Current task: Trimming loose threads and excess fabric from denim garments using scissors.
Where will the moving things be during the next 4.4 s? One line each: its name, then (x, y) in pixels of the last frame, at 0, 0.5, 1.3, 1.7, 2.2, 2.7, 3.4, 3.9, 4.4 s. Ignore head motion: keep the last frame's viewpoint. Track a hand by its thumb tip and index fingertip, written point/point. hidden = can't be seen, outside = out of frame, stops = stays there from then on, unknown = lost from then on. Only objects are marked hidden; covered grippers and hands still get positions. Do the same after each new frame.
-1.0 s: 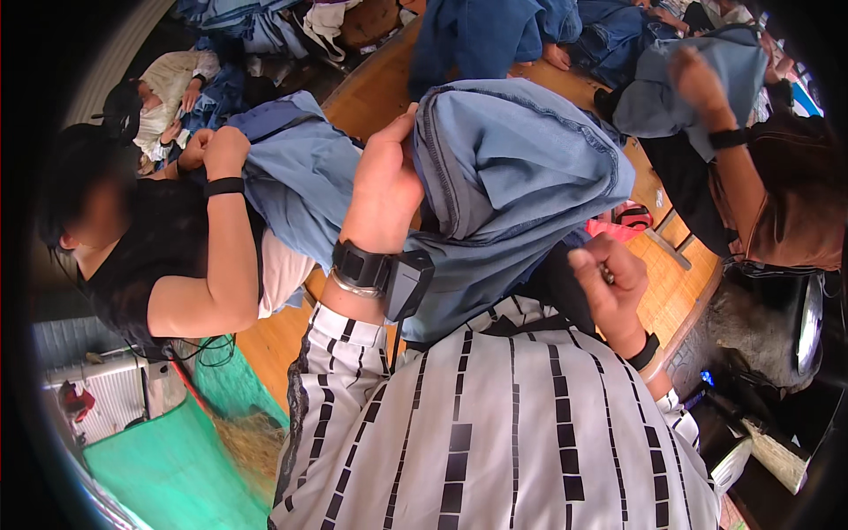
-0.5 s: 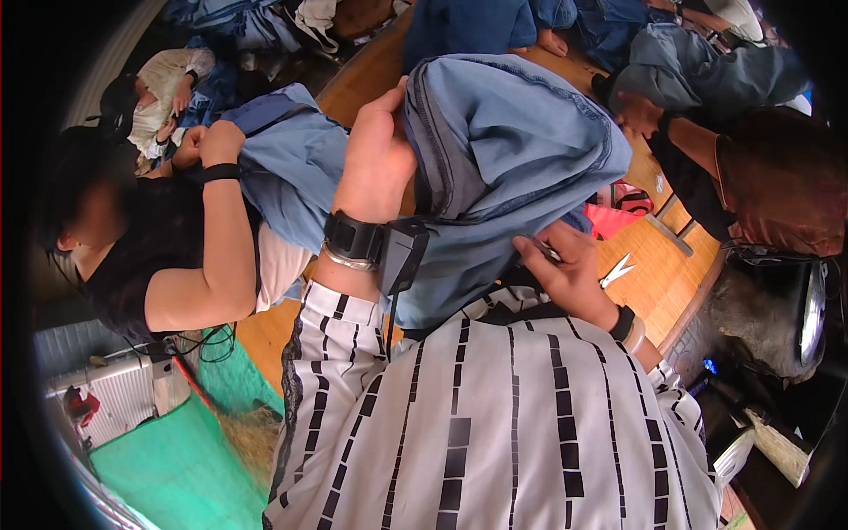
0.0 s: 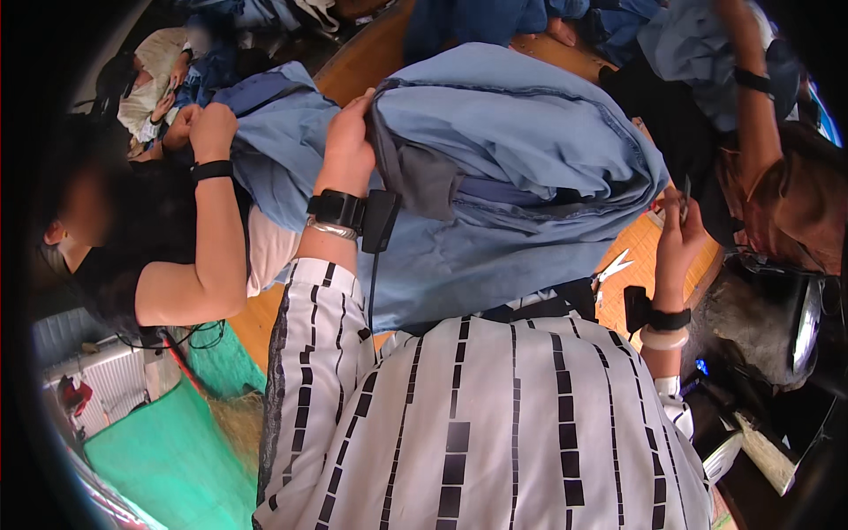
light blue inside-out jeans: (510, 179) (508, 173) (492, 173) (506, 174) (495, 167) (486, 142) (477, 165) (479, 174) (516, 183)
small thread snips: (685, 199) (547, 229) (581, 231) (627, 227) (602, 213) (433, 208) (594, 94) (627, 116) (656, 191)
left hand: (368, 87)/(378, 87) (360, 94)/(384, 93) (357, 245)/(356, 230) (404, 269)/(398, 255) (390, 241)/(387, 231) (385, 245)/(375, 233) (371, 231)/(362, 218) (368, 227)/(358, 216) (414, 307)/(420, 288)
right hand: (673, 194)/(669, 192) (543, 222)/(535, 197) (565, 225)/(568, 218) (614, 228)/(617, 228) (579, 198)/(576, 189) (425, 208)/(407, 184) (564, 98)/(553, 101) (607, 111)/(597, 105) (636, 209)/(627, 198)

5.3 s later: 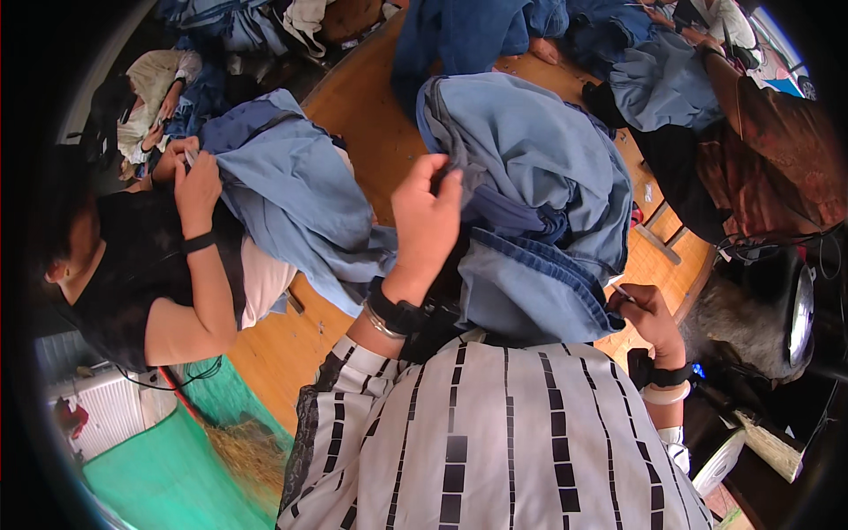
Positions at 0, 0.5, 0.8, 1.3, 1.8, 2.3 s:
light blue inside-out jeans: (537, 192) (528, 192) (531, 186) (547, 178) (562, 168) (640, 105)
small thread snips: (625, 295) (625, 236) (637, 210) (617, 209) (686, 152) hidden
left hand: (459, 172)/(450, 161) (364, 177)/(362, 175) (464, 166)/(452, 143) (538, 179)/(528, 165) (481, 142)/(490, 133) (265, 94)/(335, 38)
right hand: (623, 308)/(610, 307) (609, 231)/(605, 224) (614, 203)/(618, 195) (598, 201)/(604, 196) (656, 146)/(654, 148) (811, 149)/(792, 141)

